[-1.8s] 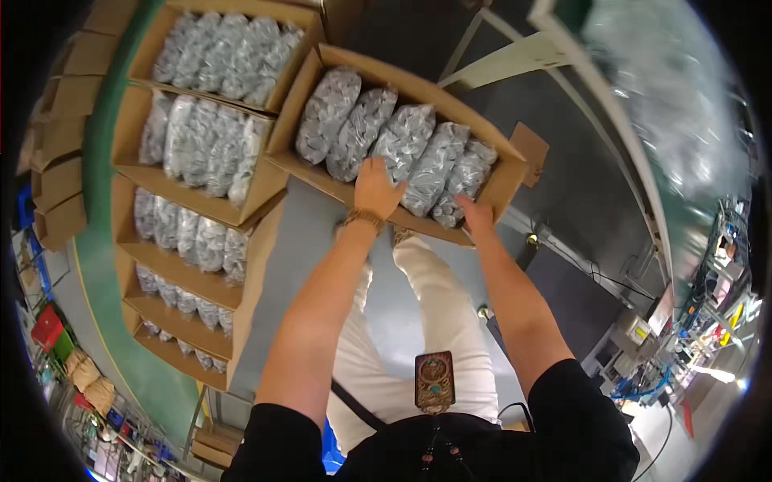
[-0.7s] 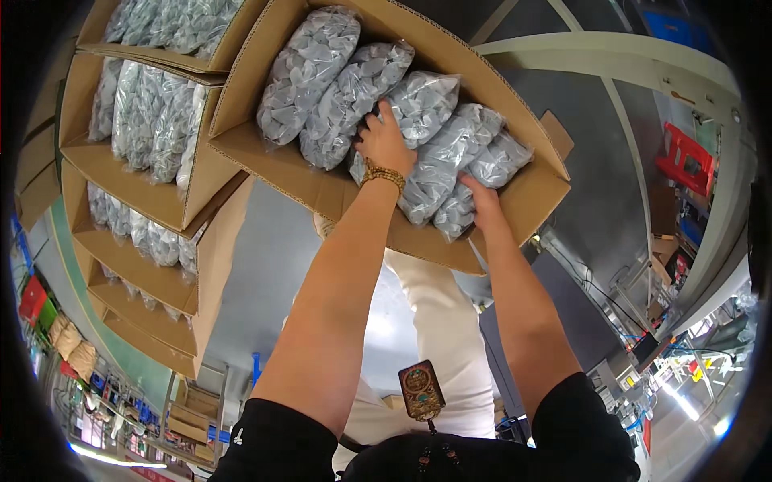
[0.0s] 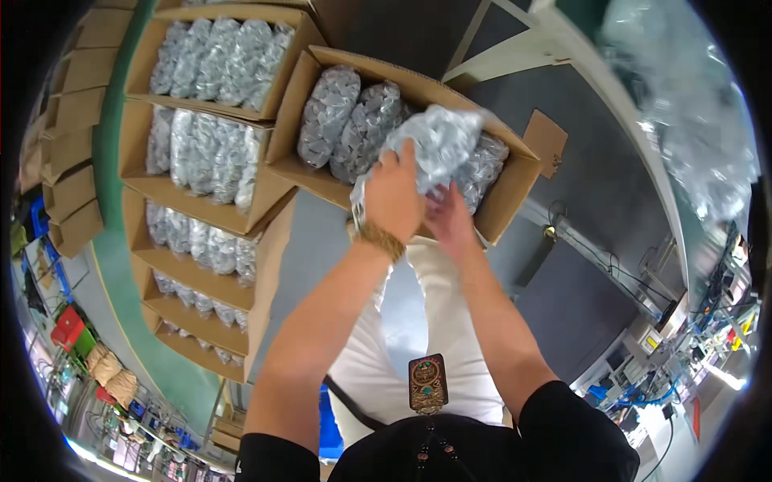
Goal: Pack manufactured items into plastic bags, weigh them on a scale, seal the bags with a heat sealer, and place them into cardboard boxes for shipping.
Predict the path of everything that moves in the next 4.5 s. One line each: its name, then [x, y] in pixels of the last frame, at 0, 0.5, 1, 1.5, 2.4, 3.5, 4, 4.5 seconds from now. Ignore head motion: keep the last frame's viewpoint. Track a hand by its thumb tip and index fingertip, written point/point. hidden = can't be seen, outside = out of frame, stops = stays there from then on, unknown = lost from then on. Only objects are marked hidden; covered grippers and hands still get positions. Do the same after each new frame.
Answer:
clear bag filled with white-wrapped items: [425, 151] [465, 292] [434, 326] [399, 318] [519, 329] hidden hidden hidden
clear bag filled with white-wrapped items: [456, 171] [456, 171] [367, 133] [323, 108] [629, 368] [611, 393] [582, 416] [530, 457]
left hand: [415, 194]/[406, 142] [408, 178]/[384, 159] [363, 150]/[343, 121] [300, 118]/[300, 103] [560, 349]/[592, 330] [592, 377]/[598, 376] [570, 400]/[565, 407] [519, 440]/[511, 448]
right hand: [446, 190]/[443, 183] [447, 264]/[439, 250] [451, 304]/[429, 281] [423, 289]/[408, 266] [559, 307]/[568, 278] [580, 379]/[582, 369] [554, 402]/[552, 397] [500, 439]/[499, 432]

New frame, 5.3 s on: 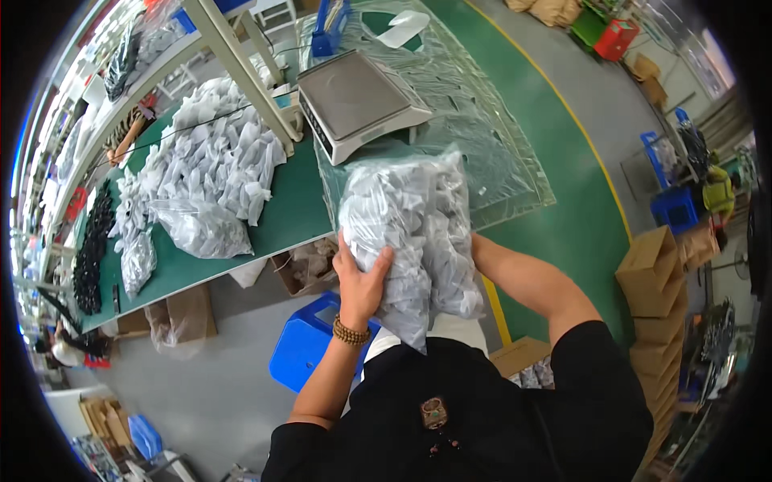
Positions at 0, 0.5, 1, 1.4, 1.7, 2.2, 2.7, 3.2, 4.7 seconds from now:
clear bag filled with white-wrapped items: [449, 235] [460, 212] [478, 209] [449, 216] hidden hidden hidden hidden hidden
clear bag filled with white-wrapped items: [386, 241] [399, 201] [422, 213] [400, 308] [400, 308] hidden hidden hidden hidden
left hand: [390, 254]/[340, 233] [409, 219]/[353, 220] [415, 237]/[370, 229] [422, 366]/[384, 374] [446, 415]/[436, 418] [477, 428]/[481, 421] [469, 455]/[470, 452] outside outside
right hand: [422, 219]/[404, 220] [468, 184]/[462, 191] [490, 175]/[487, 170] [447, 210]/[432, 190] [482, 142]/[464, 120] [326, 398]/[317, 393] outside outside outside

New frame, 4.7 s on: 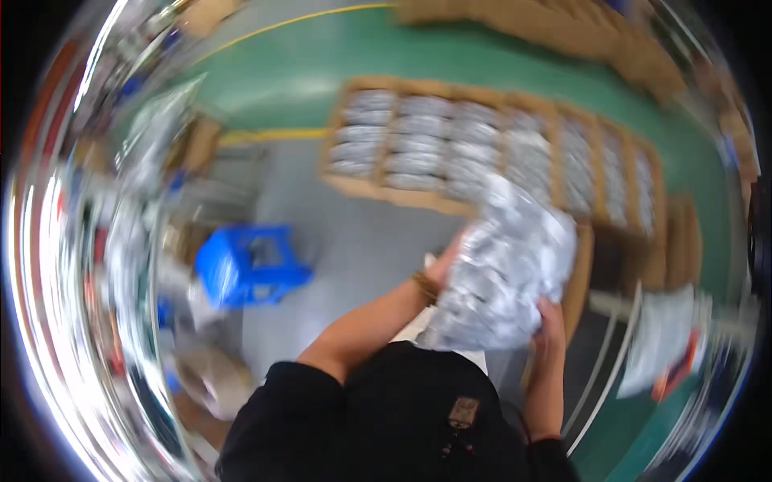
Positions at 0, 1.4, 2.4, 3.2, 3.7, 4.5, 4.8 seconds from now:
clear bag filled with white-wrapped items: [504, 268] [197, 99] [219, 70] stops
clear bag filled with white-wrapped items: hidden [133, 316] [133, 316] [140, 315] [140, 317] [278, 393] [401, 369]
left hand: [476, 234]/[501, 238] [186, 109]/[181, 117] [270, 335]/[276, 336] [264, 387]/[272, 388] [265, 371]/[271, 371] [300, 260]/[300, 257] [243, 238]/[242, 237]
right hand: [530, 306]/[531, 282] [181, 84]/[188, 87] [192, 215]/[192, 211] [142, 292]/[150, 284] [131, 303]/[135, 304] [254, 402]/[256, 400] [400, 394]/[396, 392]

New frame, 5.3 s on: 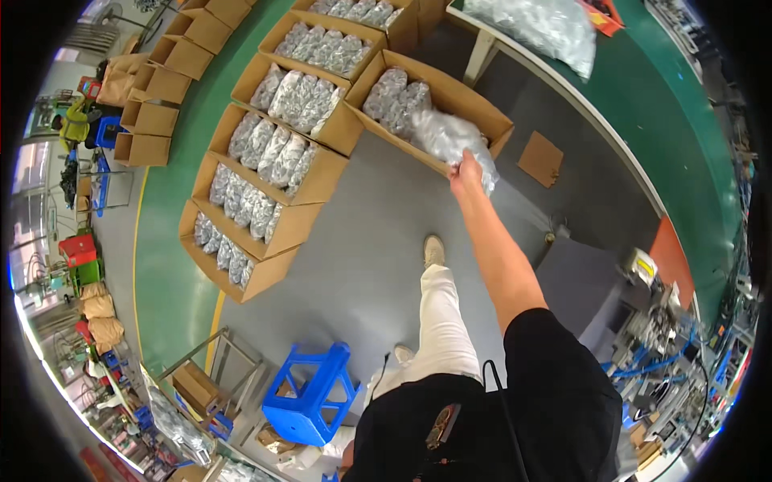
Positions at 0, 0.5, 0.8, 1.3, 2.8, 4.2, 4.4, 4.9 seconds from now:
clear bag filled with white-wrapped items: [454, 145] [424, 144] [424, 144] hidden hidden hidden hidden hidden
left hand: [333, 432]/[335, 435] [366, 425]/[369, 427] [391, 415]/[395, 415] [474, 401]/[478, 400] [464, 461]/[466, 458] outside outside outside
right hand: [463, 151]/[459, 156] [413, 245]/[416, 248] [453, 290]/[458, 288] [374, 299]/[382, 300] outside outside outside outside

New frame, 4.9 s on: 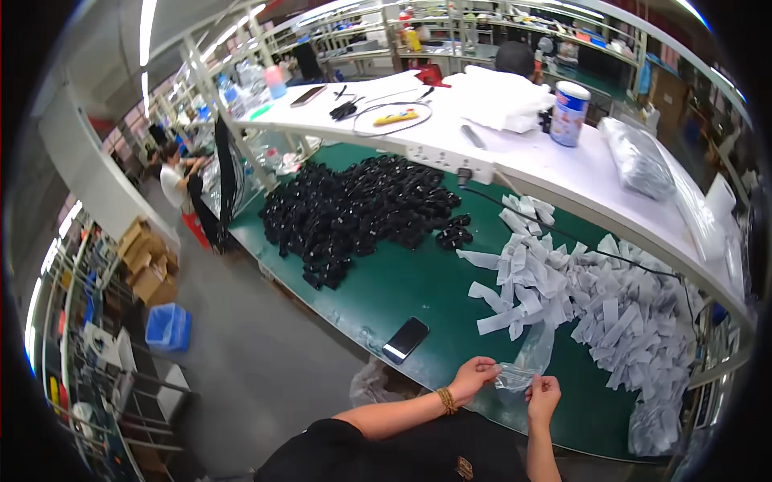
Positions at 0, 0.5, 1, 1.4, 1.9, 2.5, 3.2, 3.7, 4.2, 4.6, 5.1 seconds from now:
thin clear plastic bag: [527, 359] [540, 359] [541, 356] [556, 367] [524, 376] [479, 375] [486, 373] [487, 364] stops
bunch of white-wrapped items: hidden hidden hidden hidden hidden hidden hidden [524, 338] [523, 356] [542, 339] [490, 319]
bunch of white-wrapped items: hidden hidden hidden hidden hidden hidden hidden [473, 303] [489, 328] [471, 294] [442, 317]
left hand: [499, 369]/[498, 364] [508, 378]/[506, 376] [528, 397]/[509, 393] [524, 364]/[522, 362] [481, 373]/[484, 371] [456, 357]/[450, 353] [449, 393]/[439, 365] [481, 316]/[486, 311] [501, 336]/[502, 321] [480, 303]/[478, 300] [454, 317]/[450, 314]
right hand: [536, 376]/[536, 383] [527, 377]/[522, 382] [516, 394]/[513, 397] [563, 375]/[568, 365] [554, 399]/[560, 386] [500, 409]/[503, 407] [519, 372]/[523, 372] [531, 337]/[541, 334] [524, 338]/[533, 350] [542, 329]/[542, 328] [483, 315]/[493, 315]

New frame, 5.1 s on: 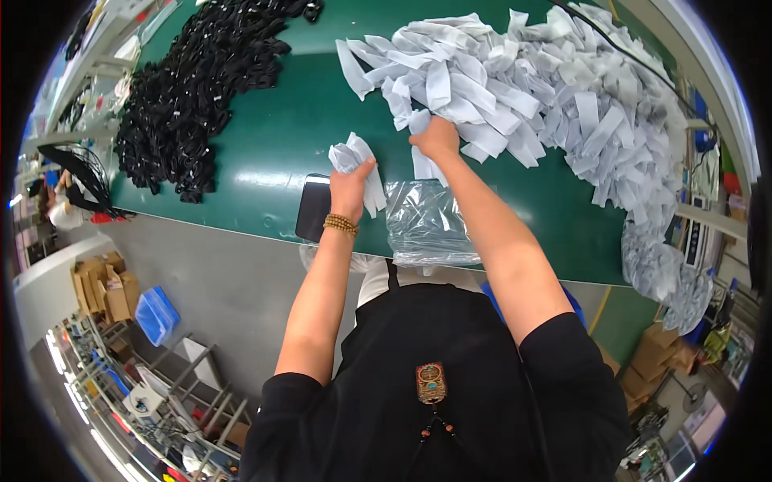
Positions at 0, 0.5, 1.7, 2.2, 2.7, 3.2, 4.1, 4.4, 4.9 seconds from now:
thin clear plastic bag: [428, 223] [428, 223] [438, 202] [465, 226] stops
bunch of white-wrapped items: [423, 142] [486, 185] [438, 184] [467, 195] [455, 209] stops
bunch of white-wrapped items: [357, 165] [476, 181] hidden hidden hidden hidden hidden hidden hidden
bunch of white-wrapped items: hidden hidden hidden hidden [395, 93] [361, 73] [341, 123] [348, 129] [418, 127]
bunch of white-wrapped items: hidden hidden hidden hidden hidden [440, 103] [419, 90] [437, 75] [458, 137]
left hand: [372, 160]/[366, 155] [479, 167]/[478, 150] [430, 247]/[448, 229] [471, 286]/[486, 271] [410, 105]/[382, 87] [364, 79]/[370, 74] [354, 127]/[339, 121] [363, 131]/[360, 123] [420, 126]/[424, 113]
right hand: [411, 139]/[425, 133] [474, 180]/[472, 161] [428, 167]/[439, 152] [478, 195]/[477, 187] [525, 244]/[522, 240] [437, 119]/[436, 108] [404, 107]/[420, 100] [422, 89]/[440, 81] [424, 158]/[427, 126]

